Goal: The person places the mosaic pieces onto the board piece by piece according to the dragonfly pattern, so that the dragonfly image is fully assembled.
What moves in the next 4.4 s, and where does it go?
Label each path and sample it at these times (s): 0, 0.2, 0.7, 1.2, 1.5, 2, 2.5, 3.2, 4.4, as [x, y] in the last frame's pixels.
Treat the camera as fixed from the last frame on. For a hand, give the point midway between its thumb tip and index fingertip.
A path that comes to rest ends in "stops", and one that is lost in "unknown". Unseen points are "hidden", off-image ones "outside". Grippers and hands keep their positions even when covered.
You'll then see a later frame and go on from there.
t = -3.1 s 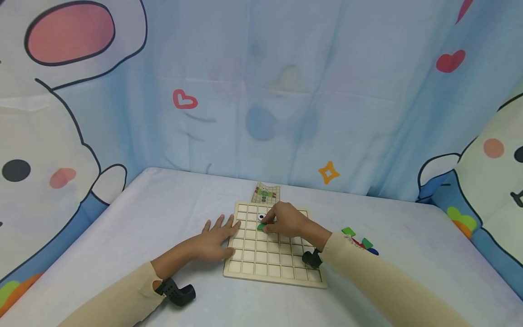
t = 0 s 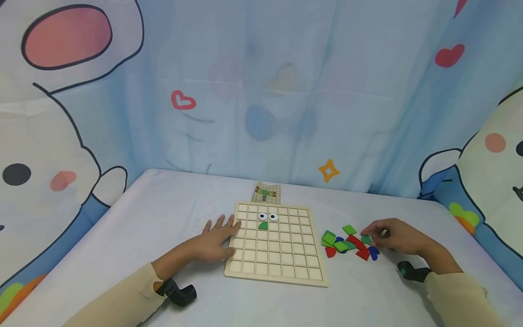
green quarter-circle mosaic piece: [366, 239] [363, 235] [363, 237] [362, 234] [361, 232] [363, 227] [364, 227] [354, 227] [289, 228]
right hand: [376, 238] [375, 236] [377, 236] [370, 235] [369, 235] [372, 229] [372, 228] [362, 228] [299, 228]

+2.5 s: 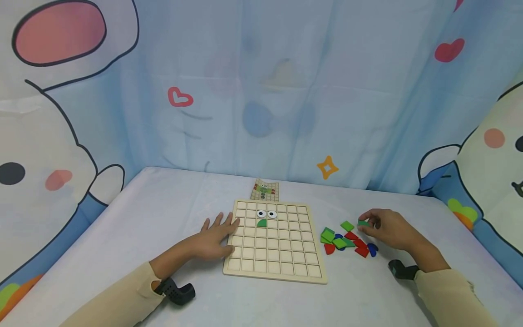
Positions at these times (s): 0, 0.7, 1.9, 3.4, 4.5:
green quarter-circle mosaic piece: [363, 223] [353, 224] [288, 225] [278, 222] [269, 222]
right hand: [371, 224] [361, 224] [298, 225] [290, 223] [285, 221]

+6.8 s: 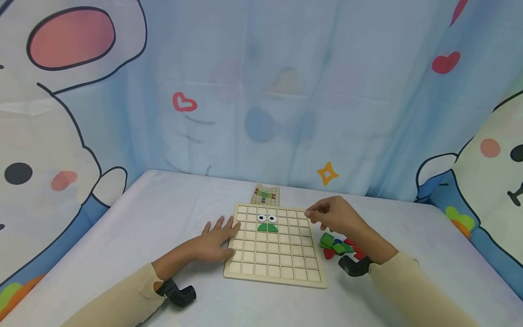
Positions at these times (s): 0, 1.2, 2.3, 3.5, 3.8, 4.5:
green quarter-circle mosaic piece: [347, 248] [347, 248] [343, 244] [337, 241] stops
right hand: [318, 213] [356, 245] [353, 244] [350, 242] [349, 242] [345, 242]

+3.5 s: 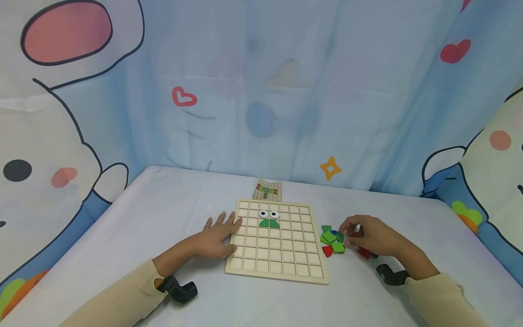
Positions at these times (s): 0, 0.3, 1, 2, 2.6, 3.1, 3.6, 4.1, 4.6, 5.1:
green quarter-circle mosaic piece: [340, 237] [339, 238] [338, 238] [343, 232] [338, 232] [319, 236] [287, 234] [276, 227] stops
right hand: [353, 238] [352, 237] [349, 237] [350, 234] [346, 233] [328, 237] [298, 237] [287, 230] stops

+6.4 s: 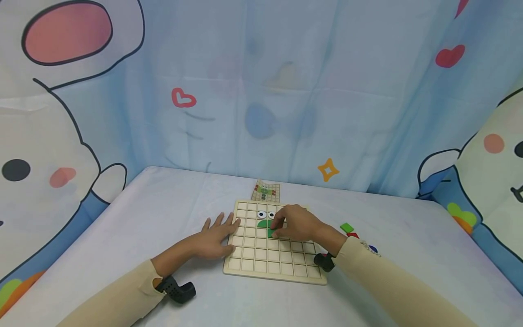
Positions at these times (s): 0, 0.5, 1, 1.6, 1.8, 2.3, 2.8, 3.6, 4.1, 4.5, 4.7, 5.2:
right hand: [286, 232] [286, 232] [289, 229] [327, 211] [334, 216] [336, 225] [338, 231] [334, 229] [334, 229] [335, 226] stops

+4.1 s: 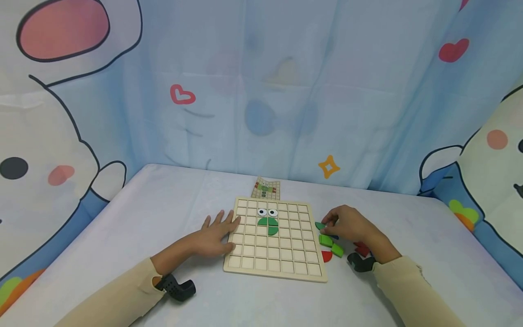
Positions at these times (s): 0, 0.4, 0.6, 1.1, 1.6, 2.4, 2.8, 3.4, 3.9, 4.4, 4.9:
green quarter-circle mosaic piece: [320, 225] [322, 221] [322, 220] [323, 221] [310, 218] [265, 230] stops
right hand: [335, 227] [336, 223] [337, 222] [338, 220] [325, 218] [280, 231] stops

